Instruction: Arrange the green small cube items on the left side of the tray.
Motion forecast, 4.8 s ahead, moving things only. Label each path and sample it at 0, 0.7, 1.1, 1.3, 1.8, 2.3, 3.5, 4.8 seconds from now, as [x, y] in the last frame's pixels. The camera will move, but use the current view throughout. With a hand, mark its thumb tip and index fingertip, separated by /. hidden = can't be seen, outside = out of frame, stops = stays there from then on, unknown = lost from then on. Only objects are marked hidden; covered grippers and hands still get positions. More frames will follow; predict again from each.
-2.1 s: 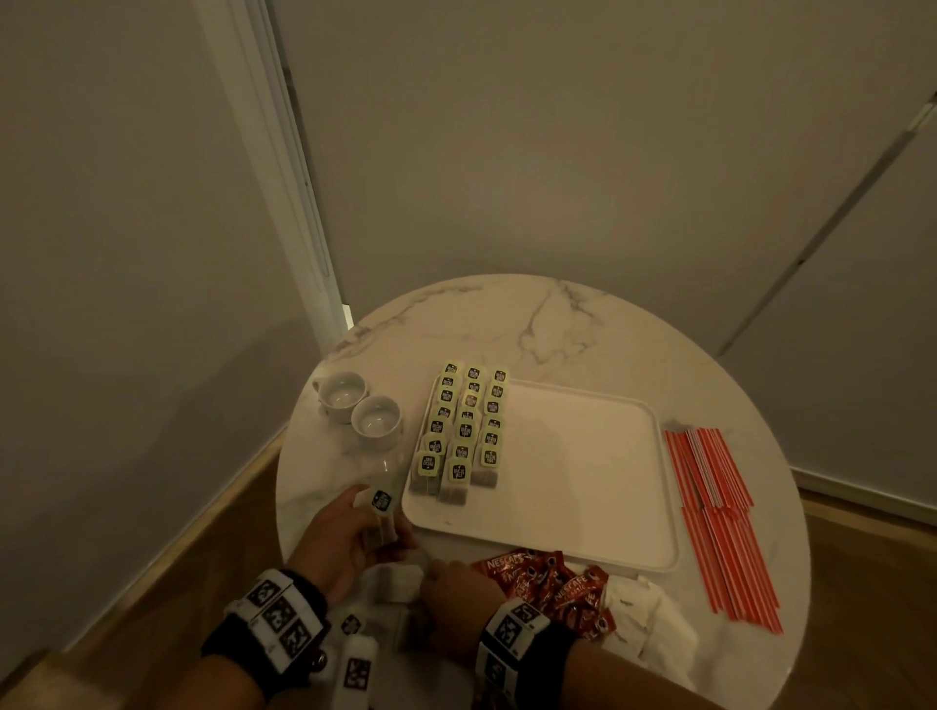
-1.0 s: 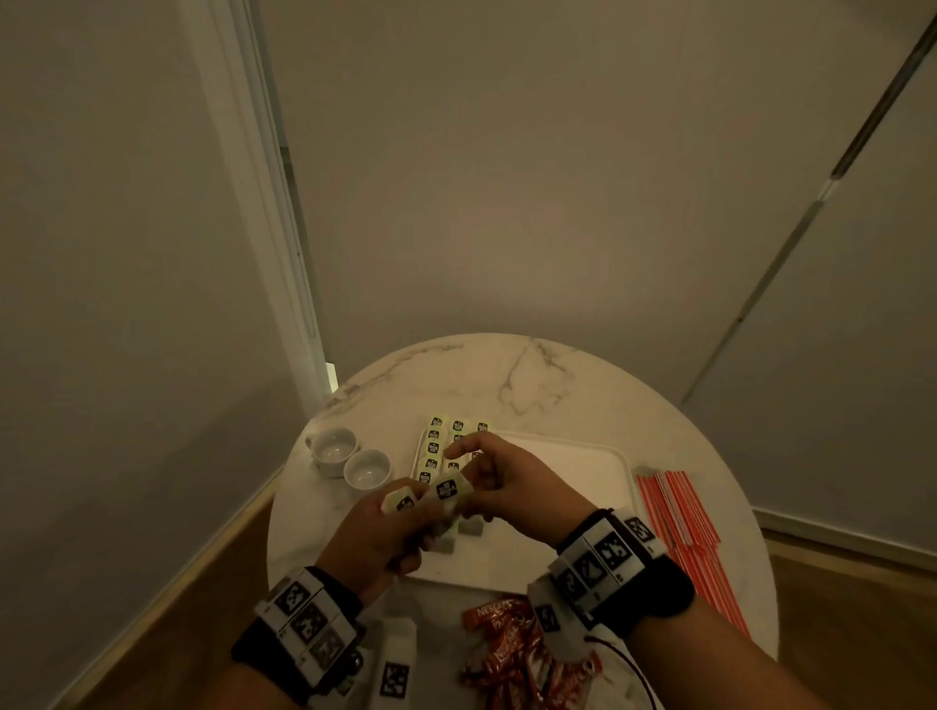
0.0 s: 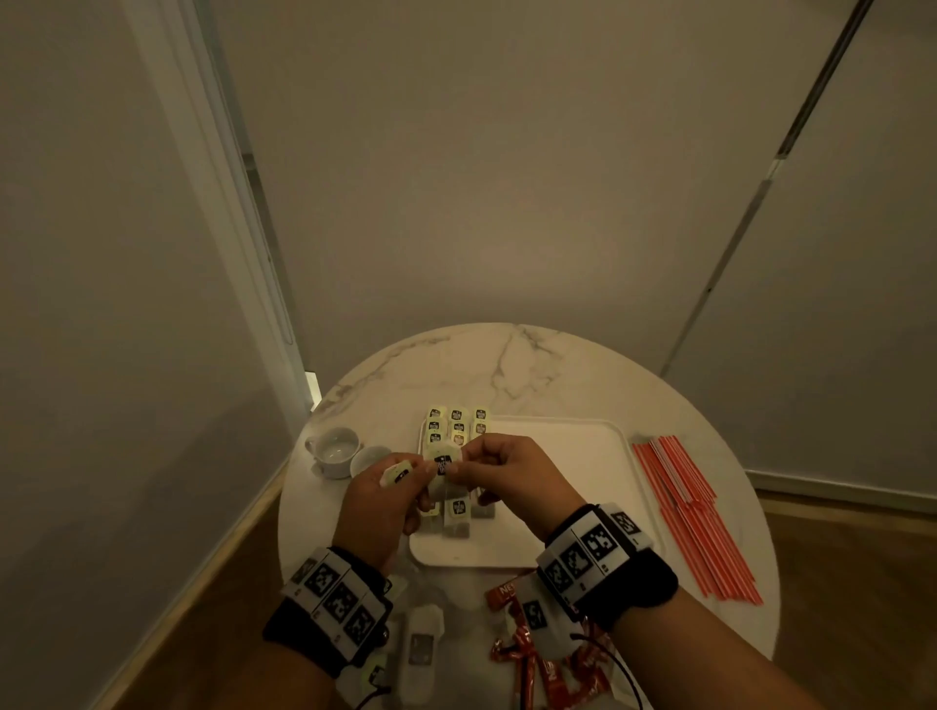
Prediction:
pale green tea bag: [397, 474] [410, 460] [410, 471] [393, 505] [420, 525] [431, 521] [450, 490] [441, 522]
pale green tea bag: [445, 468] [451, 468] [485, 489] [499, 511] [482, 510] [485, 513] hidden [485, 507]
left hand: [426, 463]/[429, 474] [442, 446]/[445, 463] [439, 459]/[446, 467] [400, 492]/[408, 482] [432, 546]/[446, 531] [444, 543]/[452, 528] [452, 454]/[471, 450] [416, 525]/[415, 517]
right hand: [448, 471]/[456, 470] [462, 484]/[456, 486] [489, 508]/[502, 502] [503, 528]/[522, 518] [499, 525]/[501, 519] [491, 523]/[501, 520] [456, 459]/[452, 456] [445, 545]/[461, 536]

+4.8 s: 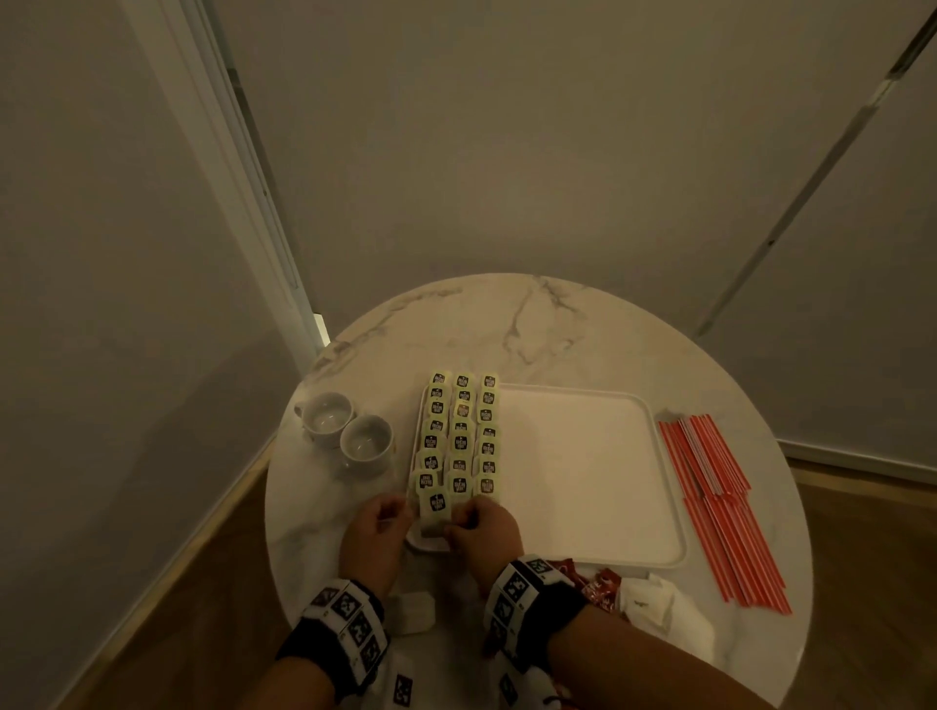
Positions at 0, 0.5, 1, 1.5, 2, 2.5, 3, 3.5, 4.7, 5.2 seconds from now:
pale green tea bag: [411, 612] [411, 612] [411, 612] [422, 611] [438, 523] [443, 535] [456, 518] stops
left hand: [409, 509]/[408, 500] [410, 536]/[417, 522] [398, 535]/[400, 520] [435, 619]/[425, 578] [424, 517]/[441, 518] [440, 511]/[446, 519] [426, 553]/[436, 552] [415, 616]/[436, 557] [365, 584]/[346, 535] [376, 556]/[372, 557]
right hand: [440, 531]/[458, 523] [434, 522]/[435, 520] [441, 517]/[440, 520] [454, 546]/[456, 551] [440, 542]/[439, 532] [445, 552]/[446, 552] [473, 531]/[475, 528] [453, 526]/[467, 521] [443, 528]/[449, 525] [423, 552]/[426, 538]

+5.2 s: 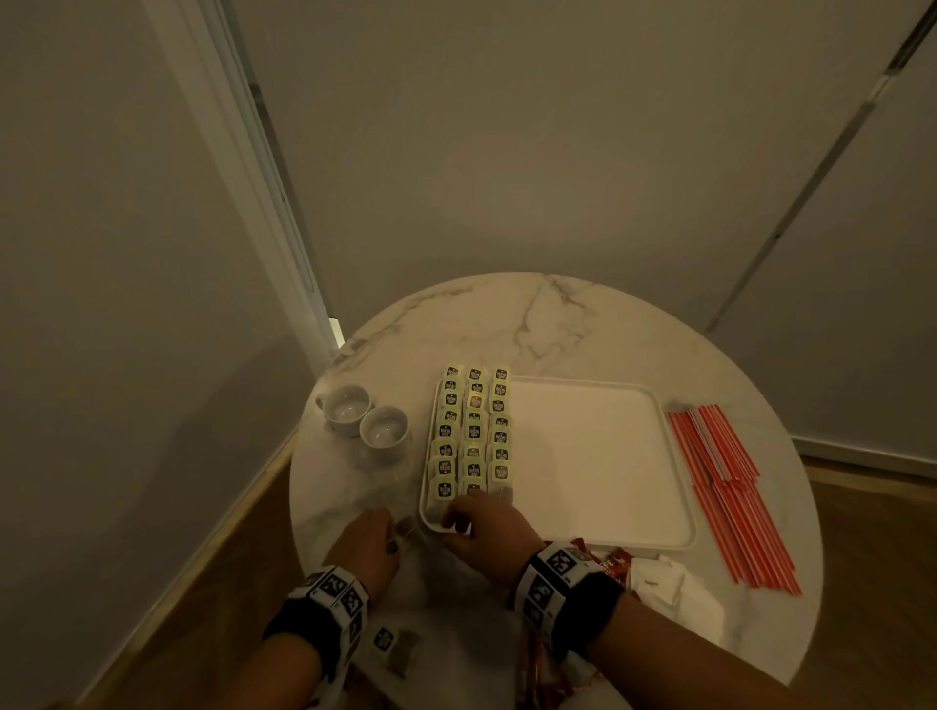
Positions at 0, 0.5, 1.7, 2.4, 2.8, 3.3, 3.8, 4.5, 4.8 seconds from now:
pale green tea bag: [401, 536] [431, 536] [468, 473] [503, 497] stops
pale green tea bag: [392, 644] [392, 644] [392, 644] [392, 644] [392, 644] [395, 645] [441, 508] [461, 441] [470, 447]
left hand: [395, 537]/[391, 538] [435, 532]/[427, 513] [454, 462]/[462, 458] [426, 501]/[433, 494] [403, 620]/[408, 570] [400, 632]/[404, 608] [447, 524]/[445, 510] [447, 425]/[454, 422] [470, 429]/[475, 422]
right hand: [440, 531]/[442, 518] [435, 533]/[427, 515] [483, 488]/[475, 478] [514, 513]/[522, 499] [509, 510]/[525, 498] [520, 507]/[525, 498] [446, 507]/[443, 499] [478, 454]/[464, 463] [470, 471]/[457, 481]

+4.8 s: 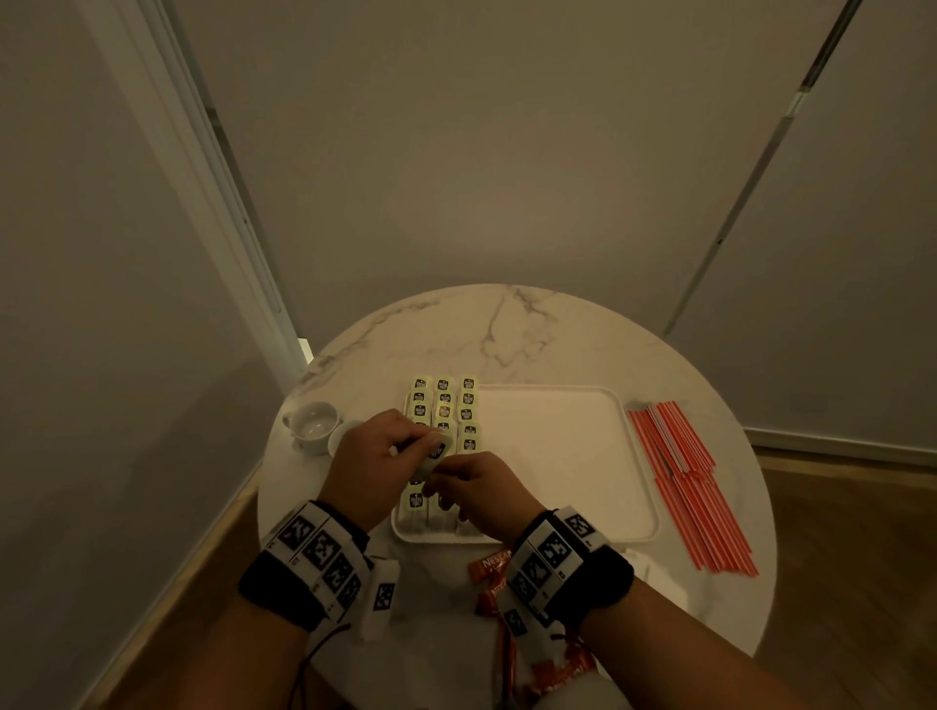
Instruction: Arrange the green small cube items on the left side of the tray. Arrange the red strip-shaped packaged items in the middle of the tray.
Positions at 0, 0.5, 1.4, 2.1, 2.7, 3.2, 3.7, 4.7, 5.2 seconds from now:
pale green tea bag: [435, 454] [436, 458] [432, 511] [439, 512] stops
left hand: [432, 435]/[437, 429] [431, 442]/[442, 433] [406, 530]/[423, 518] [407, 533]/[423, 516] [433, 555]/[451, 511] [447, 568]/[449, 506] [493, 564]/[505, 507] [525, 556]/[523, 542] [530, 543]/[531, 526]
right hand: [436, 478]/[424, 488] [435, 486]/[429, 484] [440, 522]/[446, 532] [461, 515]/[466, 525] [572, 504]/[570, 517] [580, 527]/[580, 536] [568, 552]/[553, 549] [539, 559]/[524, 538] [546, 520]/[531, 520]

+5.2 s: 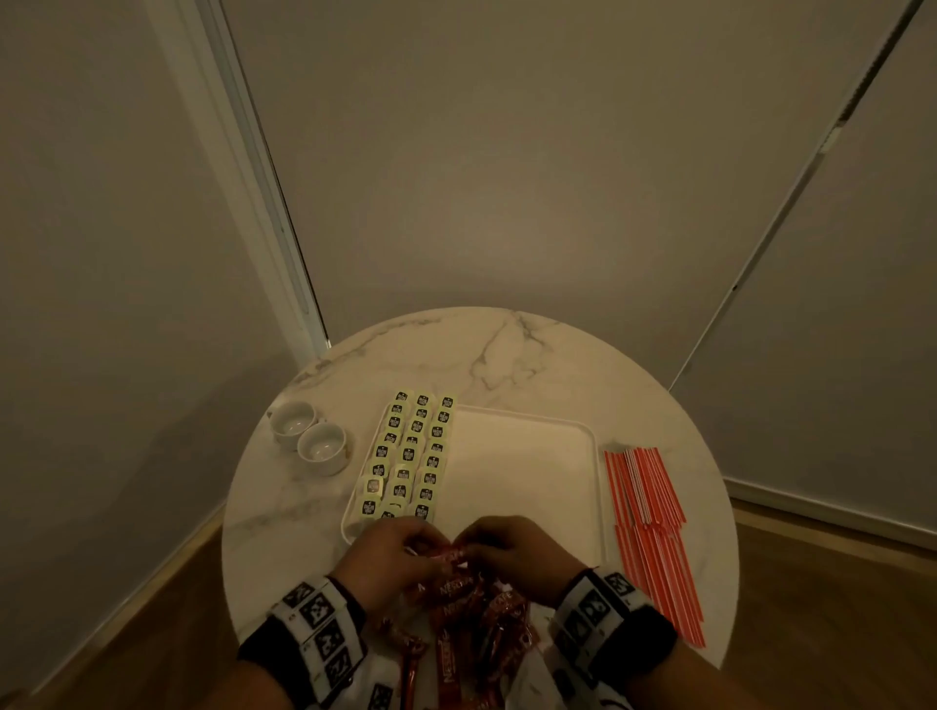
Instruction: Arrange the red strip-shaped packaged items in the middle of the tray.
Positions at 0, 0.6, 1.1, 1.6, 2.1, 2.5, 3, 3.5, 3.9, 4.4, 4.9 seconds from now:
red Nescafe stick packet: [451, 558] [467, 521] [460, 522] [444, 528] [449, 549] [446, 550] [461, 551] stops
red Nescafe stick packet: hidden [438, 585] [438, 585] [438, 585] [438, 585] [438, 585] [451, 578] [474, 531] [478, 522] [470, 532] [464, 508]
left hand: [446, 566]/[450, 549] [457, 529]/[462, 526] [440, 526]/[451, 513] [418, 520]/[434, 505] [399, 550]/[413, 541] [406, 550]/[418, 539] [473, 572]/[460, 574] [449, 544]/[447, 546] [461, 538]/[461, 536] [463, 519]/[461, 532] [435, 501]/[449, 496]
right hand: [465, 545]/[454, 543] [485, 511]/[471, 519] [488, 511]/[477, 511] [455, 524]/[456, 522] [459, 543]/[460, 540] [457, 542]/[454, 539] [496, 507]/[490, 508] [492, 535]/[478, 542] [503, 503]/[493, 516] [464, 509]/[464, 518] [496, 496]/[473, 500]

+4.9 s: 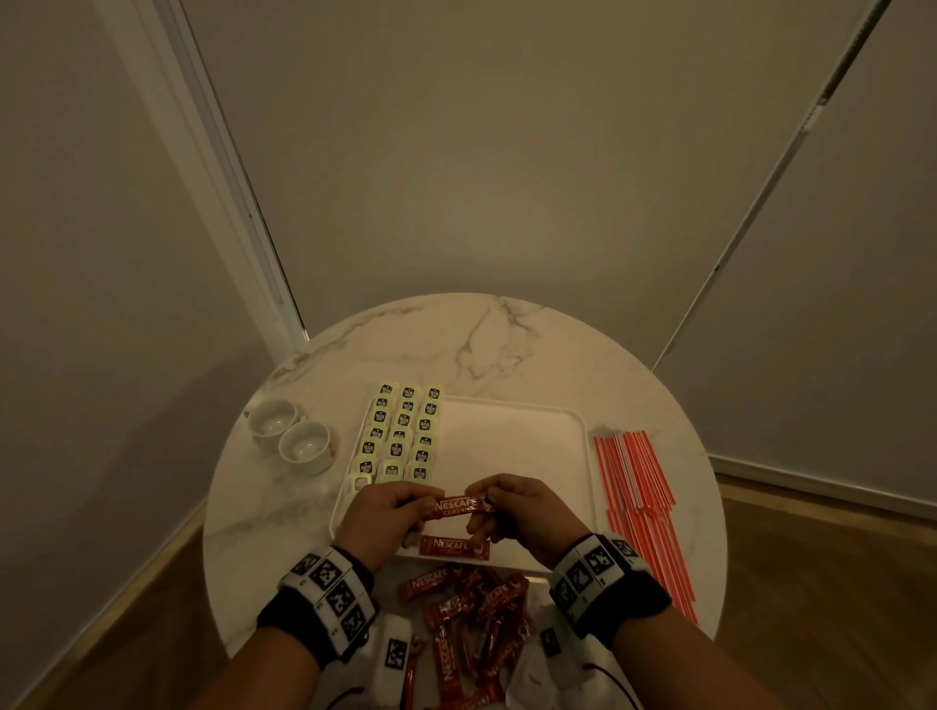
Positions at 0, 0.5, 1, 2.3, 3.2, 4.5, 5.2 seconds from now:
red Nescafe stick packet: [458, 505] [451, 509] [451, 523] [443, 531] [458, 535] stops
left hand: [428, 500]/[442, 494] [421, 488]/[442, 476] [465, 578]/[458, 563] [462, 584]/[465, 542] [478, 581]/[470, 579] [449, 531]/[442, 525] [439, 516]/[441, 521]
right hand: [490, 491]/[467, 496] [458, 506]/[454, 503] [458, 516]/[456, 516] [453, 522]/[448, 522] [481, 575]/[472, 561] [478, 523]/[473, 534] [483, 508]/[488, 518]

